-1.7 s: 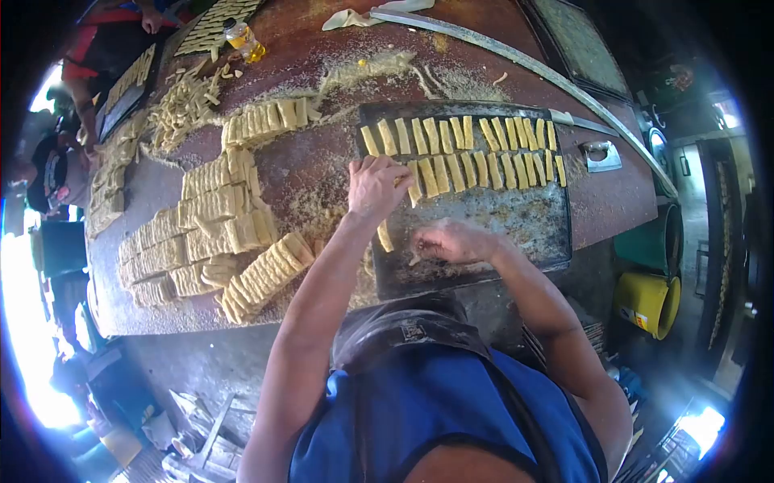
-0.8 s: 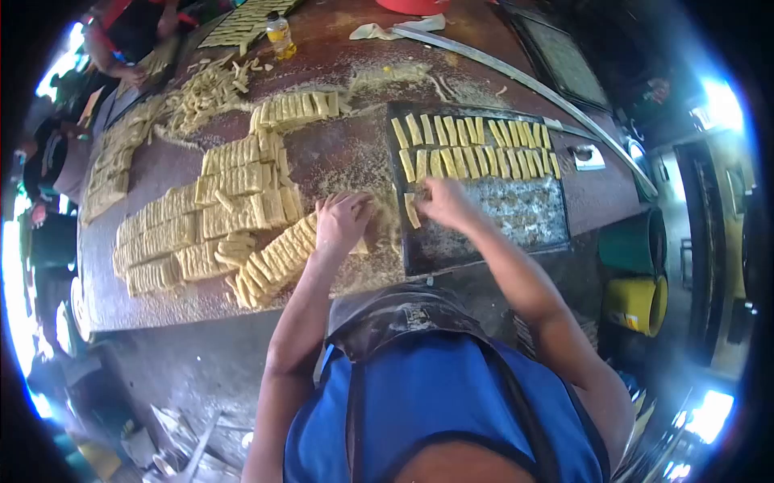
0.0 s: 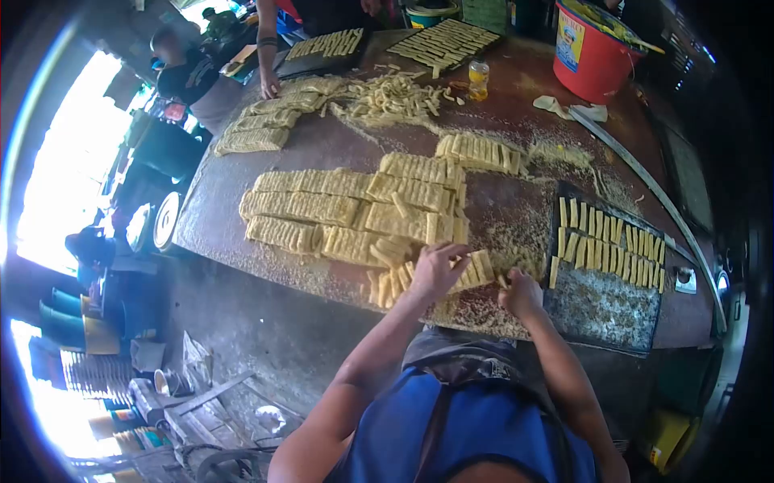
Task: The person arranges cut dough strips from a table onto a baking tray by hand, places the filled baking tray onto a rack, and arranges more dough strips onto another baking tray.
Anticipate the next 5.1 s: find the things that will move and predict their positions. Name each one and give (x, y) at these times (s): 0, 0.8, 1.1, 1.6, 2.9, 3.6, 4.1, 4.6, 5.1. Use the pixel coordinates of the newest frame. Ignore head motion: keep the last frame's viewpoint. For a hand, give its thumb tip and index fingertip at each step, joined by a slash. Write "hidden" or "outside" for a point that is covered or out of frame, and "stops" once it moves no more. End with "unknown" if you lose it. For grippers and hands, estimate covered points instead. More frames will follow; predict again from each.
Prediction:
dough strip: (503, 281) (563, 282) stops
bunch of dough strips: (479, 268) (479, 268) (479, 268) (479, 268) (479, 268) (479, 268) (479, 268) (477, 266) (576, 276)
left hand: (466, 258)/(469, 251) (554, 282)/(549, 278) (553, 288)/(556, 268) (552, 290)/(553, 271) (432, 308)/(428, 295) (340, 308)/(336, 297) (374, 281)/(371, 268) (436, 277)/(436, 261) (526, 286)/(527, 270)
right hand: (500, 293)/(511, 275) (557, 287)/(556, 287) (566, 276)/(570, 274) (560, 280)/(568, 267) (575, 297)/(573, 288) (439, 230)/(438, 215) (506, 248)/(512, 241) (471, 261)/(496, 252) (579, 269)/(574, 264)

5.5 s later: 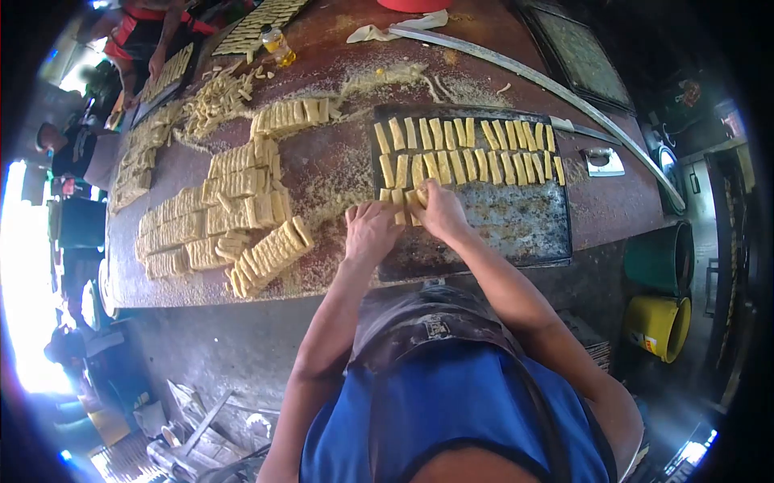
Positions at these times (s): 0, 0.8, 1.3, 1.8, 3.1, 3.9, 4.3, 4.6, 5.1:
bunch of dough strips: (418, 203) (452, 201) (435, 206) stops
dough strip: (355, 230) (355, 230) (354, 230) (354, 229) (393, 192) (647, 416) (651, 283) (615, 165) (486, 141)
left hand: (401, 229)/(398, 210) (430, 229)/(432, 203) (405, 213)/(399, 190) (252, 253)/(245, 243) (250, 257)/(239, 247) (332, 180)/(332, 168) (303, 195)/(299, 183) (260, 233)/(258, 226) (244, 270)/(244, 268)
right hand: (414, 205)/(427, 187) (450, 201)/(462, 185) (457, 189)/(458, 183) (359, 233)/(362, 225) (397, 186)/(399, 183) (645, 389)/(645, 394) (676, 299)/(673, 293) (622, 174)/(618, 157) (497, 133)/(494, 119)

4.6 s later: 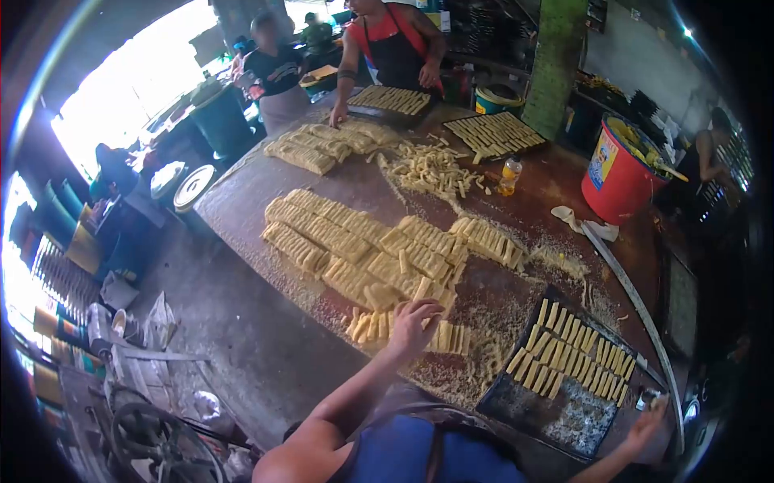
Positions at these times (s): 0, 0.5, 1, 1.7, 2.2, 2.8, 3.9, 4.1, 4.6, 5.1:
dough strip: (659, 403) (605, 357) (596, 377) (595, 398) (590, 391) (570, 388) stops
bunch of dough strips: (458, 339) (458, 339) (458, 339) (458, 339) (458, 339) (458, 339) (447, 335) (444, 333) (558, 370) (580, 394)
left hand: (439, 319)/(442, 313) (401, 332)/(399, 329) (437, 326)/(437, 314) (458, 330)/(460, 318) (445, 333)/(447, 322) (450, 336)/(451, 326) (423, 348)/(431, 328) (422, 346)/(430, 328) (441, 329)/(443, 319) (565, 405)/(569, 391)
right hand: (660, 411)/(664, 398) (614, 355)/(616, 344) (605, 375)/(607, 365) (605, 394)/(606, 386) (600, 388)/(602, 379) (571, 383)/(579, 375) (445, 331)/(457, 336) (444, 334)/(453, 335) (554, 369)/(560, 365) (575, 398)/(584, 394)

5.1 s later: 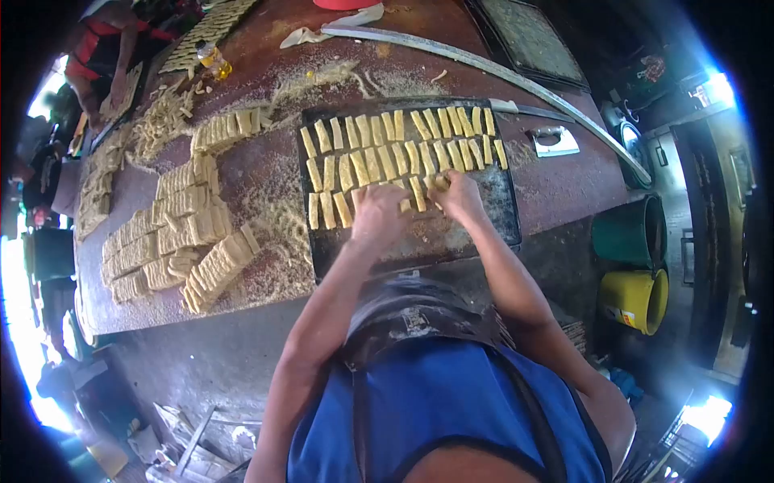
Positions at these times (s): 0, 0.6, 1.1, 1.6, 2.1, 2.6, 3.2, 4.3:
bunch of dough strips: (433, 187) (442, 194) (455, 192) (441, 192) stops
bunch of dough strips: (241, 245) (241, 245) (241, 245) (241, 245) (241, 245) (247, 242) (240, 248) (470, 178)
left hand: (413, 214)/(406, 196) (437, 212)/(433, 186) (447, 212)/(446, 189) (355, 228)/(349, 216) (301, 254)/(296, 245) (226, 269)/(207, 246) (229, 276)/(207, 253) (429, 194)/(425, 177)
right hand: (427, 196)/(441, 182) (446, 188)/(452, 179) (459, 191)/(468, 178) (459, 189)/(464, 183) (461, 184)/(462, 179) (245, 244)/(259, 238) (223, 255)/(242, 239) (468, 187)/(479, 174)

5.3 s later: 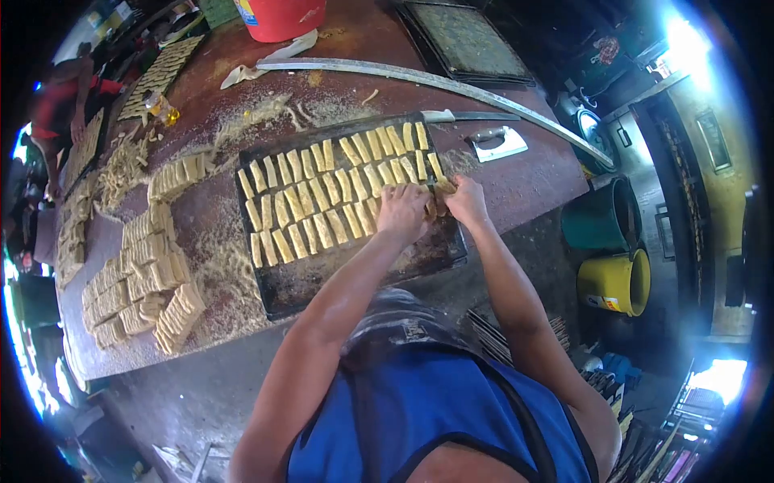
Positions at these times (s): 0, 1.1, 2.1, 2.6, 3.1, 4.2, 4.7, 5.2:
bunch of dough strips: (440, 192) (424, 200) stops
bunch of dough strips: (187, 301) (187, 301) (187, 301) (188, 302) (191, 296) (312, 268) (337, 266) (348, 268)
left hand: (429, 219)/(427, 196) (201, 286)/(197, 275) (211, 313)/(196, 299) (180, 328)/(169, 308) (176, 323)/(166, 307) (302, 302)/(296, 281) (323, 296)/(319, 271) (334, 297)/(327, 271)
right hand: (443, 192)/(452, 180) (266, 289)/(270, 282) (267, 271)/(271, 261) (180, 290)/(199, 288) (181, 281)/(191, 280) (314, 270)/(321, 250) (336, 261)/(350, 247) (350, 271)/(356, 250)

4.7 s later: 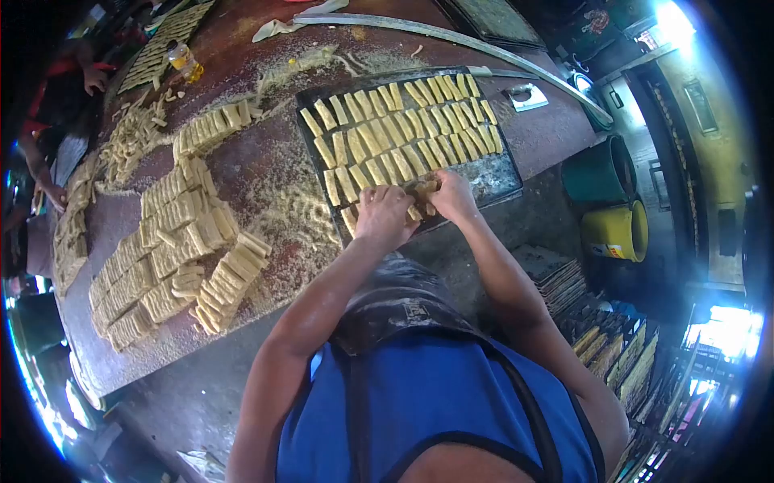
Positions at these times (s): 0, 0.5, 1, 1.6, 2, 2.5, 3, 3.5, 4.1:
bunch of dough strips: (421, 197) (431, 199) (423, 199) (407, 204) stops
bunch of dough strips: (248, 255) (248, 255) (248, 255) (248, 255) (237, 259) (235, 257) (407, 161) (466, 158) (469, 169)
left hand: (413, 227)/(409, 201) (425, 225)/(418, 200) (431, 219)/(425, 196) (250, 272)/(235, 261) (240, 287)/(219, 271) (239, 283)/(218, 271) (302, 253)/(287, 246) (339, 235)/(326, 222) (272, 230)/(265, 229)
right hand: (420, 192)/(429, 180) (436, 199)/(435, 182) (430, 188)/(432, 180) (308, 225)/(308, 210) (241, 261)/(253, 245) (238, 260)/(245, 248) (401, 156)/(395, 150) (459, 150)/(454, 144) (467, 157)/(465, 154)

